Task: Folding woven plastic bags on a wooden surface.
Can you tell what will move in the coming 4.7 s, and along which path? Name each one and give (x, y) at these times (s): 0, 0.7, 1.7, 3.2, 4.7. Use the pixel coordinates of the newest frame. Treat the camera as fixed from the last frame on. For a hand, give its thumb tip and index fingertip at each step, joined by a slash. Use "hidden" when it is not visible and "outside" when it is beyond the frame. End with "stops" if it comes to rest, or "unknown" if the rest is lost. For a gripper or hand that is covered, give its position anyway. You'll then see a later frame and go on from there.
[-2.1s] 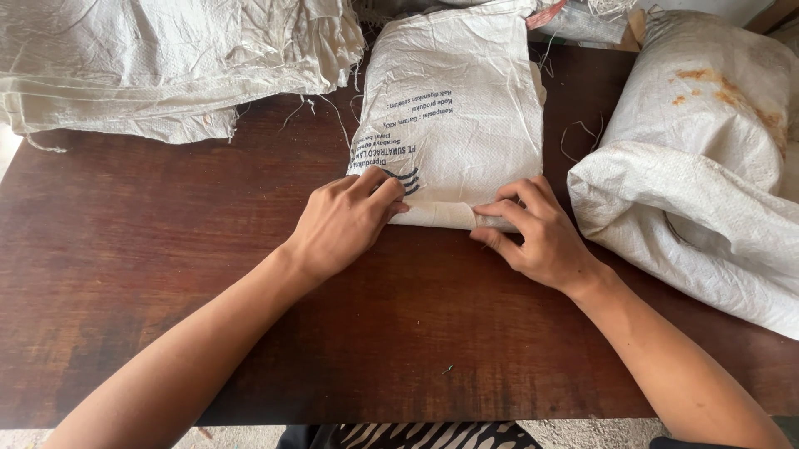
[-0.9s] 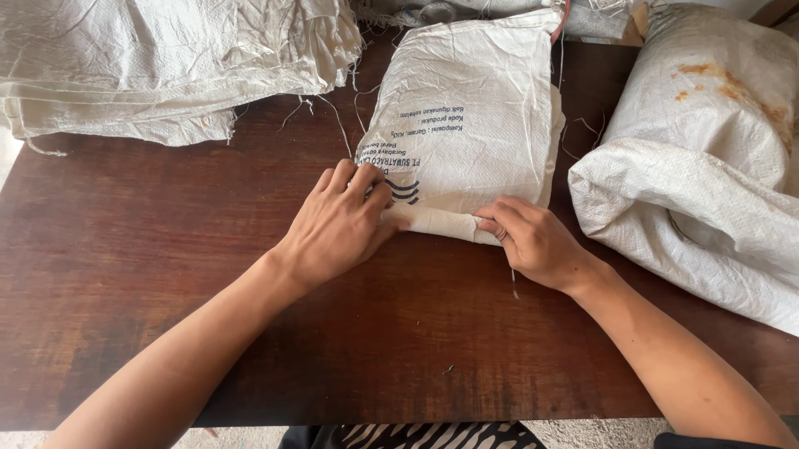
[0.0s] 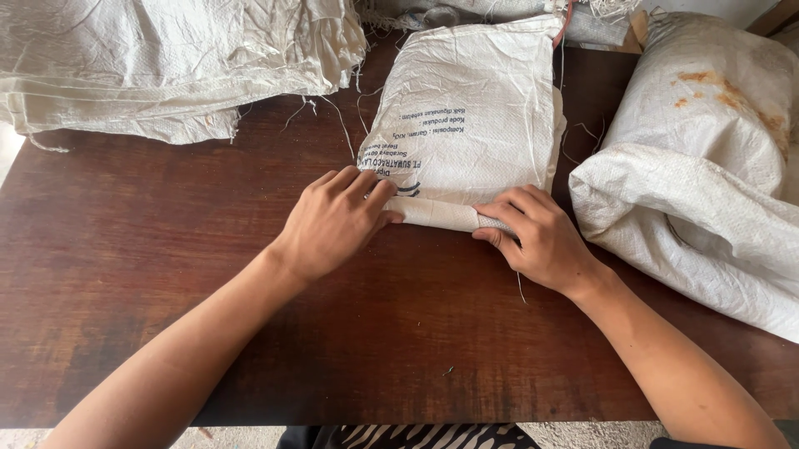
left hand: (398, 218)/(383, 184) (397, 224)/(381, 207) (372, 215)/(367, 196) (355, 203)/(351, 188) (364, 208)/(359, 183)
right hand: (474, 238)/(476, 211) (482, 226)/(488, 210) (479, 237)/(488, 214) (491, 215)/(495, 201) (477, 242)/(490, 202)

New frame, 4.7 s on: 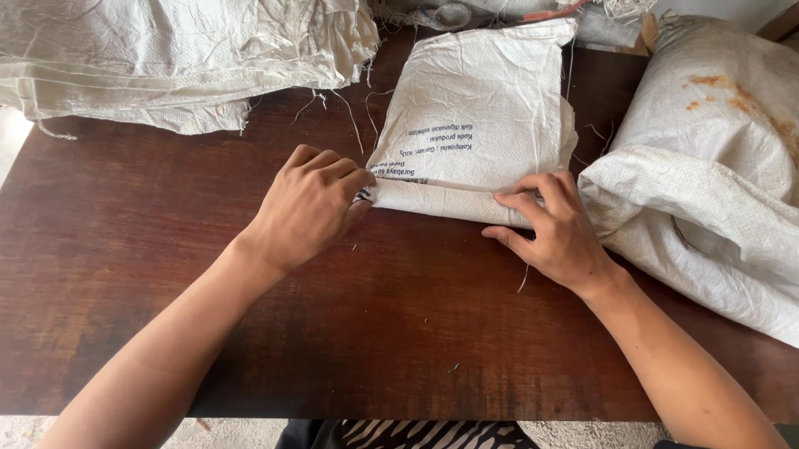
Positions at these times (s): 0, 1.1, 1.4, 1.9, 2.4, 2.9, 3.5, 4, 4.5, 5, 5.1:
white woven sack with blue print: (474, 130) (473, 134) (474, 146) stops
left hand: (372, 205)/(368, 180) (388, 221)/(366, 183) (389, 222)/(365, 207) (391, 220)/(363, 212) (391, 214)/(367, 207) (391, 212)/(369, 197) (390, 209)/(368, 201) (390, 207)/(369, 201) (395, 233)/(388, 195) (390, 229)/(386, 197) (392, 228)/(386, 196)
right hand: (484, 241)/(498, 201) (498, 221)/(503, 207) (500, 217)/(508, 208) (488, 247)/(501, 210) (487, 247)/(501, 210) (491, 240)/(500, 207) (494, 234)/(500, 207) stops

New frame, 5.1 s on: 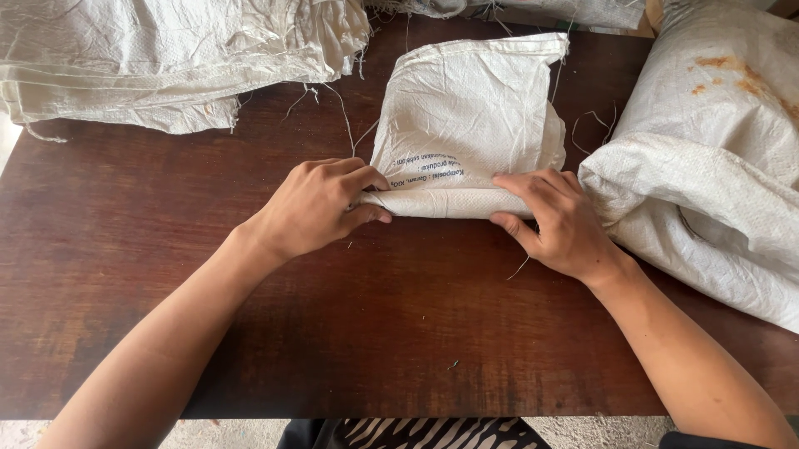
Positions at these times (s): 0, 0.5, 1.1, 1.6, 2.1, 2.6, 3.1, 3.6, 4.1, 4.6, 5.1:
left hand: (387, 221)/(380, 188) (373, 206)/(381, 186) (374, 211)/(376, 187) (375, 206)/(373, 188) (376, 203)/(371, 188) (377, 203)/(369, 186) (374, 190)/(369, 188) (376, 186)/(366, 187) (378, 193)/(366, 174) (388, 219)/(390, 186) (390, 207)/(386, 184)

